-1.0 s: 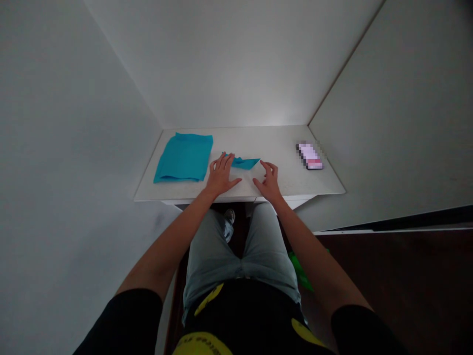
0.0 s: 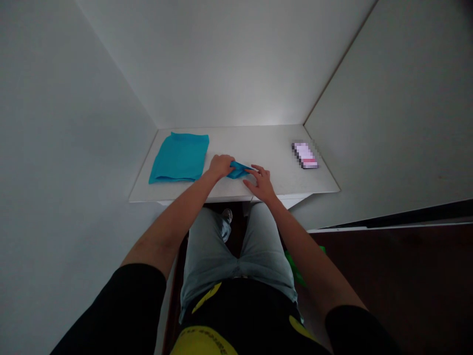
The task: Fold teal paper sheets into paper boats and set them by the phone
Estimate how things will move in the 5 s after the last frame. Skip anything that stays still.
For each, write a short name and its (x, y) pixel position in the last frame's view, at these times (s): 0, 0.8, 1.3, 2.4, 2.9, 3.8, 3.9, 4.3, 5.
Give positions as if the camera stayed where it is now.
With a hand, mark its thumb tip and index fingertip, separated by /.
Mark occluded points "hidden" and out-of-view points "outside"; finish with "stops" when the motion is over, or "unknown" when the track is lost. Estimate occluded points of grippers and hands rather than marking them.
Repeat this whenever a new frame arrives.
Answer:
teal paper boat: (239, 170) (237, 176) (237, 175) (297, 148) (292, 149) stops
teal paper sheet: (180, 158) (180, 158) (180, 158) (180, 158) (180, 158) (186, 149) (193, 146) (212, 161) (238, 179)
left hand: (234, 167)/(233, 163) (236, 185)/(239, 169) (231, 184)/(225, 169) (220, 175)/(217, 169) (225, 181)/(222, 172) (191, 152)/(192, 153) (194, 144)/(194, 146) (194, 113)/(196, 114) (235, 181)/(231, 167)
right hand: (244, 180)/(245, 170) (234, 180)/(235, 169) (242, 184)/(245, 172) (304, 155)/(299, 162) (300, 157)/(305, 155) (256, 171)/(259, 170) (255, 172)/(259, 169) (255, 163)/(265, 141) (262, 179)/(267, 182)

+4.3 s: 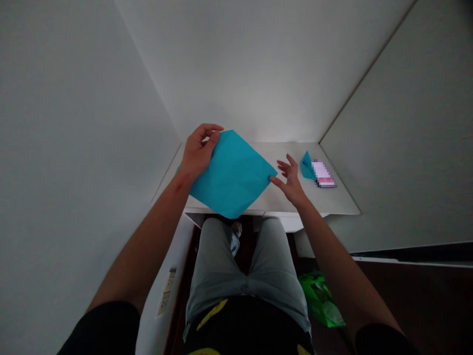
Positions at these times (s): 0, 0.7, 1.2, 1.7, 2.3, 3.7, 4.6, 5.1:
teal paper sheet: (231, 175) (252, 192) (249, 193) (250, 192) (246, 194) (253, 193) (249, 191) (250, 187)
left hand: (220, 133)/(220, 133) (248, 195)/(245, 181) (244, 200)/(248, 187) (246, 202)/(244, 183) (229, 183)/(222, 170) (257, 193)/(253, 180) (243, 192)/(245, 191) (230, 186)/(222, 175)
right hand: (270, 179)/(280, 159) (275, 194)/(280, 198) (259, 180)/(265, 174) (266, 168)/(267, 169) (273, 193)/(271, 184) (261, 193)/(259, 182) (277, 182)/(269, 180) (275, 184)/(268, 182)

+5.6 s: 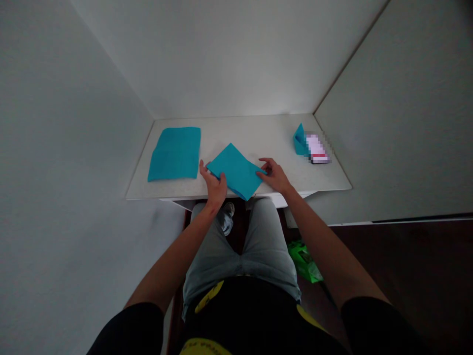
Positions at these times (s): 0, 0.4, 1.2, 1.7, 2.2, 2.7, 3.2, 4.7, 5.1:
teal paper sheet: (238, 171) (242, 174) (241, 174) (245, 179) (243, 180) (245, 181) (244, 180) (245, 174) (245, 174)
left hand: (222, 174)/(206, 157) (245, 186)/(244, 174) (245, 183)/(243, 172) (242, 178)/(238, 166) (240, 194)/(238, 180) (238, 183)/(242, 170) (232, 197)/(235, 181) (247, 184)/(250, 180) (245, 185)/(250, 181)
right hand: (256, 172)/(257, 162) (261, 166)/(256, 164) (250, 175)/(248, 165) (250, 178)/(247, 174) (247, 196)/(246, 179) (254, 178)/(247, 172) (254, 197)/(249, 182) (260, 194)/(256, 182) (259, 188)/(258, 187)

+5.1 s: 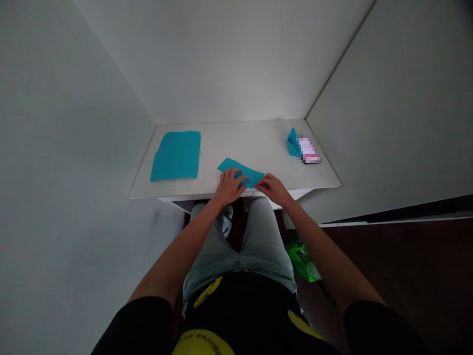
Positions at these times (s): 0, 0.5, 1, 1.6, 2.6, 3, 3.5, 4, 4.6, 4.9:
teal paper sheet: (242, 174) (243, 173) (244, 174) (243, 175) (240, 181) (239, 184) (240, 179) (238, 178) (238, 184) (234, 173)
left hand: (243, 185)/(247, 181) (251, 184)/(246, 180) (249, 184)/(242, 171) (237, 183)/(236, 173) (233, 180)/(238, 174) (231, 194)/(231, 188) (226, 192)/(230, 188) (223, 187)/(231, 179) (222, 192)/(226, 191) (220, 168)/(217, 167)
right hand: (256, 187)/(255, 186) (256, 182)/(258, 170) (257, 183)/(255, 169) (247, 194)/(246, 185) (253, 175)/(253, 170) (254, 194)/(254, 179) (256, 186)/(254, 179) (255, 176)/(256, 168) (255, 191)/(254, 185) (259, 171)/(259, 166)

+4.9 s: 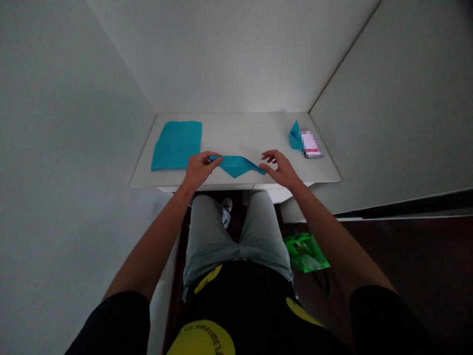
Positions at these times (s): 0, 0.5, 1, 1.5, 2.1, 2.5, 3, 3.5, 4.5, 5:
teal paper sheet: (236, 165) (238, 175) (238, 171) (238, 171) (239, 181) (239, 181) (239, 181) (238, 179) (243, 181) (239, 168)
left hand: (221, 159)/(219, 159) (222, 168)/(224, 164) (247, 175)/(247, 170) (246, 177)/(238, 160) (220, 187)/(226, 181) (224, 181)/(222, 176) (224, 181)/(219, 179) (222, 165)/(218, 170) (235, 162)/(242, 170) (233, 166)/(228, 156)
right hand: (261, 163)/(260, 158) (256, 173)/(254, 166) (251, 186)/(250, 179) (249, 177)/(250, 174) (253, 167)/(253, 168) (253, 168)/(253, 168) (253, 175)/(252, 170) (256, 174)/(259, 176) (241, 165)/(249, 163) (247, 167)/(249, 162)

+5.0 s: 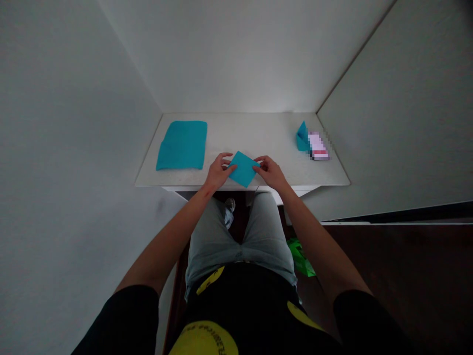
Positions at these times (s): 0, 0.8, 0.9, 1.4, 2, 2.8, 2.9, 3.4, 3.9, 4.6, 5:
left hand: (237, 166)/(232, 157) (234, 173)/(236, 171) (233, 172)/(236, 171) (238, 187)/(241, 175) (239, 172)/(235, 172) (240, 193)/(241, 174) (239, 189)/(240, 177) (235, 177)/(242, 168) (246, 185)/(245, 172) (242, 163)/(244, 163) (246, 170)/(246, 161)
right hand: (252, 168)/(253, 163) (258, 172)/(256, 168) (260, 172)/(255, 171) (244, 187)/(243, 173) (258, 172)/(260, 173) (250, 187)/(248, 173) (250, 190)/(249, 176) (251, 176)/(246, 167) (253, 188)/(254, 172) (243, 167)/(244, 160) (245, 169)/(244, 159)

